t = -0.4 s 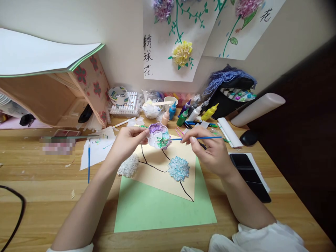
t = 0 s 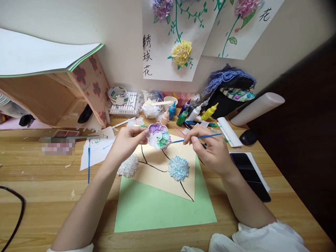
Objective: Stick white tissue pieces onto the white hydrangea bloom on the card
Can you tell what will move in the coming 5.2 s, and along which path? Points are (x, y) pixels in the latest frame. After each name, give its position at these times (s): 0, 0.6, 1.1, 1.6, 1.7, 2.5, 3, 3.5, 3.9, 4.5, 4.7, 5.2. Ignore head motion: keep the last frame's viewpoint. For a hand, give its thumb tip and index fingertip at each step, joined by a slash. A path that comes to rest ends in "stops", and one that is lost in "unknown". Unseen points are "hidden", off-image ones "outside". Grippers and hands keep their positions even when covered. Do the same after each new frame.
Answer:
flower-shaped paint palette: (159, 137) (158, 137) (159, 137) (159, 137) (159, 137) (158, 137) (158, 137) (159, 137) (159, 136) (155, 134) (149, 129) (149, 129)
blue paintbrush: (194, 139) (194, 137) (195, 138) (193, 140) (194, 138) (192, 138) (192, 137) (192, 138) (192, 135) (193, 135) (189, 133) (188, 134)
left hand: (153, 130)/(151, 134) (154, 130)/(152, 134) (153, 130)/(152, 134) (154, 131)/(153, 134) (154, 131)/(153, 134) (153, 132)/(153, 134) (153, 131)/(153, 132) (153, 131)/(153, 132) (153, 131)/(153, 132) (149, 129)/(149, 130) (144, 124)/(142, 126) (142, 124)/(142, 126)
right hand: (191, 138)/(186, 144) (192, 138)/(186, 143) (191, 138)/(186, 145) (191, 138)/(185, 145) (192, 137)/(186, 144) (191, 137)/(186, 145) (191, 137)/(186, 144) (190, 136)/(186, 144) (190, 135)/(185, 142) (192, 134)/(185, 139) (190, 132)/(182, 134) (189, 133)/(182, 135)

